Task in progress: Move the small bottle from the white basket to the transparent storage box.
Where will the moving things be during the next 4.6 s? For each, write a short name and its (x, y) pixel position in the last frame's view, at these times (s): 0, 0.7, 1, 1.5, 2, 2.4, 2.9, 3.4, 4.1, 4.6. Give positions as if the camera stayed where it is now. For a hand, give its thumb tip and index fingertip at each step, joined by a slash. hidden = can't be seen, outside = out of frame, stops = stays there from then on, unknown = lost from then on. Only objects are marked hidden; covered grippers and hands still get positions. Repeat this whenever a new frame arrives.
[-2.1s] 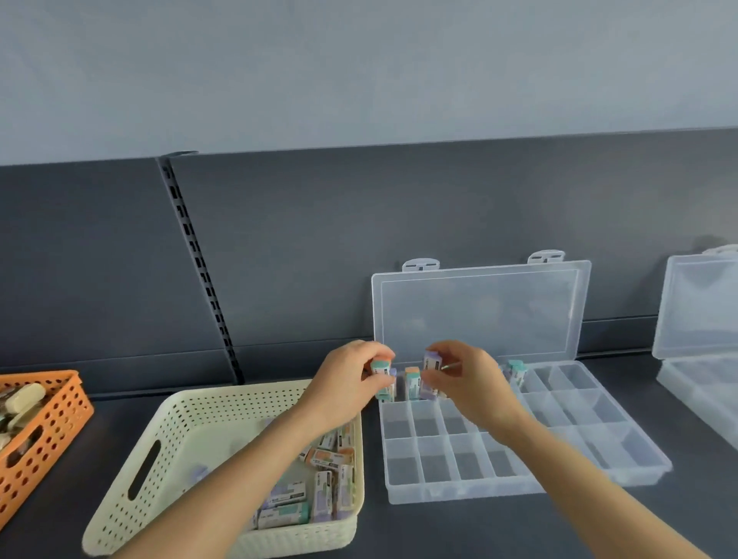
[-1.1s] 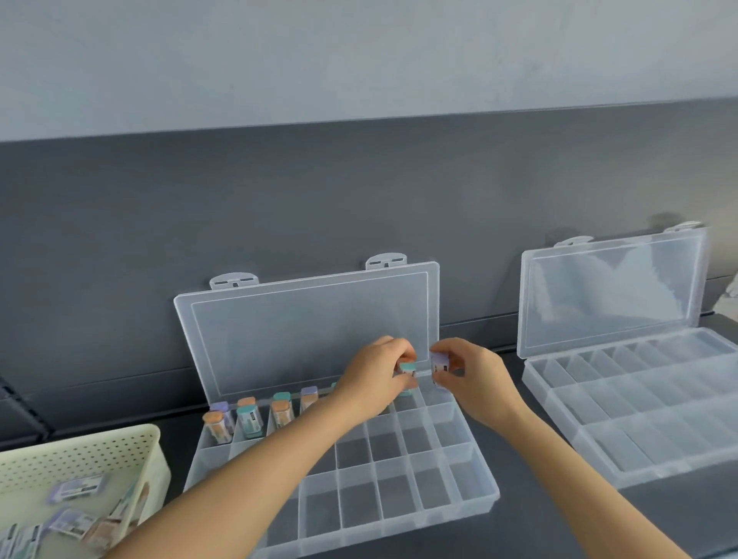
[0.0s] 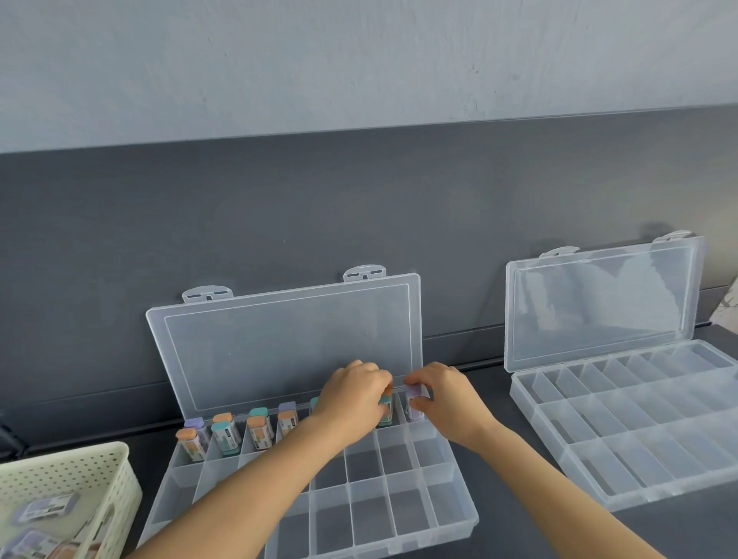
left hand: (390, 395)/(388, 381) (389, 393)/(388, 381) (390, 395)/(388, 381) (370, 397)/(363, 355) (242, 438)/(245, 371) (68, 494)/(92, 434) outside outside outside outside
right hand: (416, 392)/(406, 383) (413, 390)/(404, 386) (414, 396)/(402, 382) (396, 387)/(395, 348) (268, 424)/(278, 374) (121, 461)/(136, 419) outside/(8, 487) (6, 553)/(35, 535) outside/(42, 526) outside

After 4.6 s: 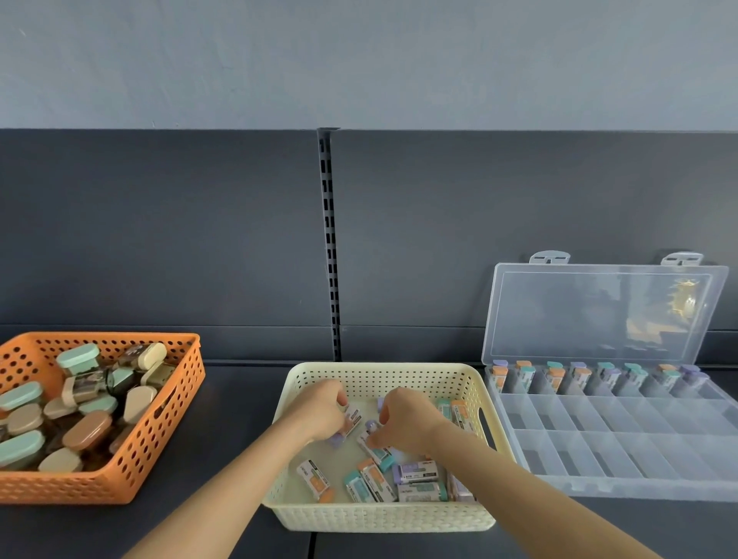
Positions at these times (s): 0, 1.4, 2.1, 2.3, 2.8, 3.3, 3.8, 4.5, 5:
purple capped small bottles: (346, 425) (391, 390) (522, 370) (529, 400) (512, 408) (513, 408) (519, 403) stops
teal and purple capped small bottles: (376, 438) (423, 401) (560, 380) (566, 397) (554, 409) (548, 409) stops
purple and teal capped small bottles: (419, 481) (419, 481) (419, 481) (419, 481) (419, 481) (419, 481) (419, 481) (426, 481) (399, 445)
left hand: (344, 426)/(347, 404) (389, 400)/(395, 385) (522, 380)/(522, 365) (528, 398)/(532, 391) (512, 391)/(510, 385) (515, 390)/(513, 389) (502, 389)/(499, 360) (424, 493)/(424, 461) (406, 465)/(398, 428)
right hand: (370, 440)/(388, 432) (422, 406)/(414, 383) (557, 381)/(547, 367) (565, 396)/(551, 380) (547, 401)/(534, 384) (538, 397)/(527, 383) (529, 383)/(517, 352) (447, 407)/(431, 386) (437, 409)/(420, 391)

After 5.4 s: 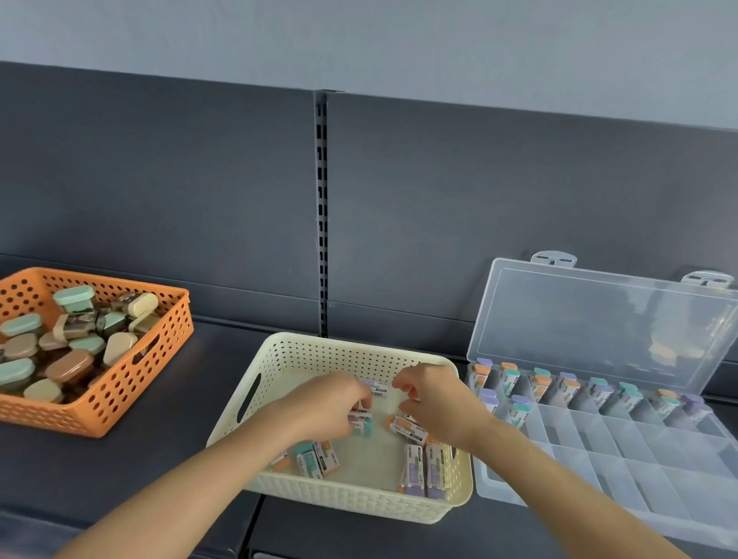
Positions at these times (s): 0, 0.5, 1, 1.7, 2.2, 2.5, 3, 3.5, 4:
purple and teal capped small bottles: (360, 422) (328, 392) (296, 364) (295, 366) (305, 367) (365, 366) (513, 378) (569, 409) (555, 422)
orange capped small bottles: (408, 430) (384, 427) (322, 442) (343, 434) (352, 423) (418, 378) (582, 385) (614, 418) (592, 429)
left hand: (345, 414)/(367, 406) (323, 400)/(325, 391) (294, 372)/(288, 363) (295, 373)/(291, 362) (304, 377)/(312, 357) (361, 375)/(366, 362) (515, 387)/(516, 371) (569, 417)/(573, 402) (554, 409)/(555, 405)
right hand: (402, 397)/(389, 378) (388, 415)/(387, 412) (320, 429)/(336, 430) (321, 431)/(344, 424) (339, 436)/(346, 417) (399, 387)/(409, 367) (564, 391)/(576, 382) (598, 423)/(609, 417) (580, 425)/(576, 405)

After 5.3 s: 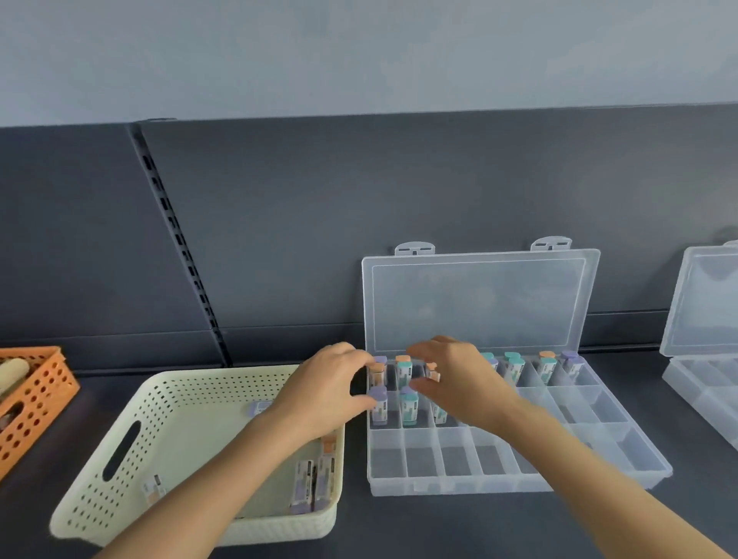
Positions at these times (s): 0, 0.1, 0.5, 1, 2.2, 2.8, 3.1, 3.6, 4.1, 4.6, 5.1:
teal and purple small bottles: (258, 408) (258, 408) (258, 408) (262, 422) (195, 502) (212, 458) (219, 439) (225, 419) (305, 369) (471, 367) (505, 387)
purple and orange small bottles: (302, 484) (302, 484) (302, 484) (302, 484) (297, 486) (267, 473) (274, 445) (263, 432) (356, 389) (539, 376) (557, 385)
left hand: (382, 388)/(382, 350) (353, 396)/(353, 356) (269, 425)/(270, 376) (257, 426)/(253, 426) (174, 519)/(202, 500) (204, 478)/(217, 451) (219, 459)/(219, 434) (234, 439)/(247, 401) (313, 368)/(322, 332) (480, 371)/(476, 352) (520, 398)/(510, 375)
right hand: (409, 373)/(401, 344) (382, 375)/(373, 347) (313, 395)/(303, 366) (305, 406)/(297, 379) (301, 507)/(298, 471) (260, 486)/(246, 453) (276, 444)/(267, 426) (260, 434)/(264, 416) (355, 379)/(357, 366) (536, 372)/(528, 357) (553, 382)/(541, 373)

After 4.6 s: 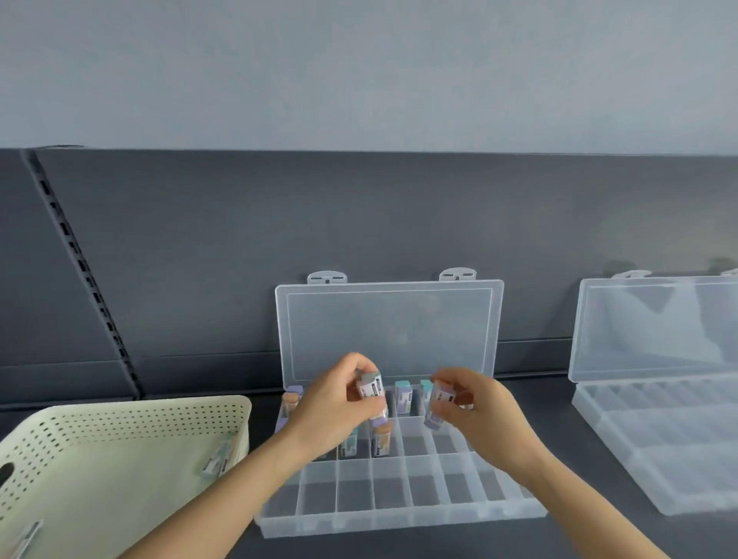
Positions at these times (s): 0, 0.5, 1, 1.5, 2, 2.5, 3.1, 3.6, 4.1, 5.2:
teal and purple small bottles: (372, 395) (416, 415) (416, 429) stops
purple and orange small bottles: (439, 403) (462, 412) (454, 420) (447, 430) (445, 431) (444, 430) stops
teal and orange small bottles: (217, 459) (217, 459) (217, 459) (217, 459) (217, 459) (217, 459) (217, 459) (217, 459) hidden (141, 467)
left hand: (381, 399)/(378, 380) (429, 426)/(421, 403) (421, 423)/(416, 404) (417, 414)/(413, 401) (417, 416)/(413, 400) (420, 430)/(414, 389) (378, 427)/(371, 371) (226, 425)/(238, 397) (195, 456)/(247, 442) (143, 462)/(146, 456)
right hand: (438, 400)/(432, 385) (458, 409)/(448, 400) (443, 415)/(437, 402) (442, 418)/(436, 415) (440, 415)/(434, 409) (443, 427)/(434, 396) (407, 421)/(399, 383) (288, 415)/(288, 381) (225, 427)/(234, 400) (196, 473)/(196, 444)

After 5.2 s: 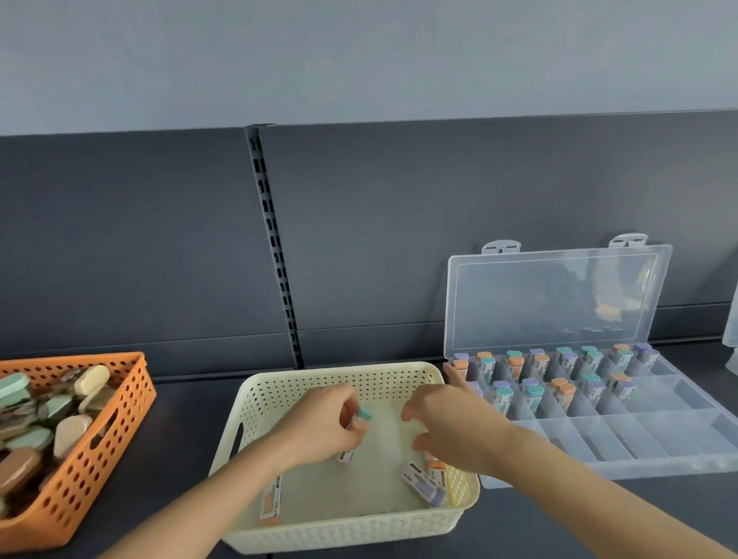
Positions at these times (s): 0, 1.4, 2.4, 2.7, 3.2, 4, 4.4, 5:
teal and orange small bottles: (356, 426) (237, 400) (303, 440) (300, 442) (374, 384) (637, 377) (676, 374) (658, 385)
orange and purple small bottles: (423, 484) (266, 528) (341, 442) (338, 442) (420, 386) (704, 371) (711, 380) (691, 387)
left hand: (361, 422)/(359, 417) (243, 405)/(245, 379) (304, 435)/(307, 434) (299, 440)/(305, 438) (378, 383)/(378, 381) (635, 377)/(636, 364) (676, 368)/(671, 367) (657, 375)/(648, 365)
right hand: (414, 430)/(397, 406) (276, 529)/(260, 506) (351, 444)/(343, 441) (342, 429)/(341, 440) (420, 363)/(413, 363) (698, 356)/(689, 358) (703, 365)/(710, 376) (680, 372)/(661, 364)

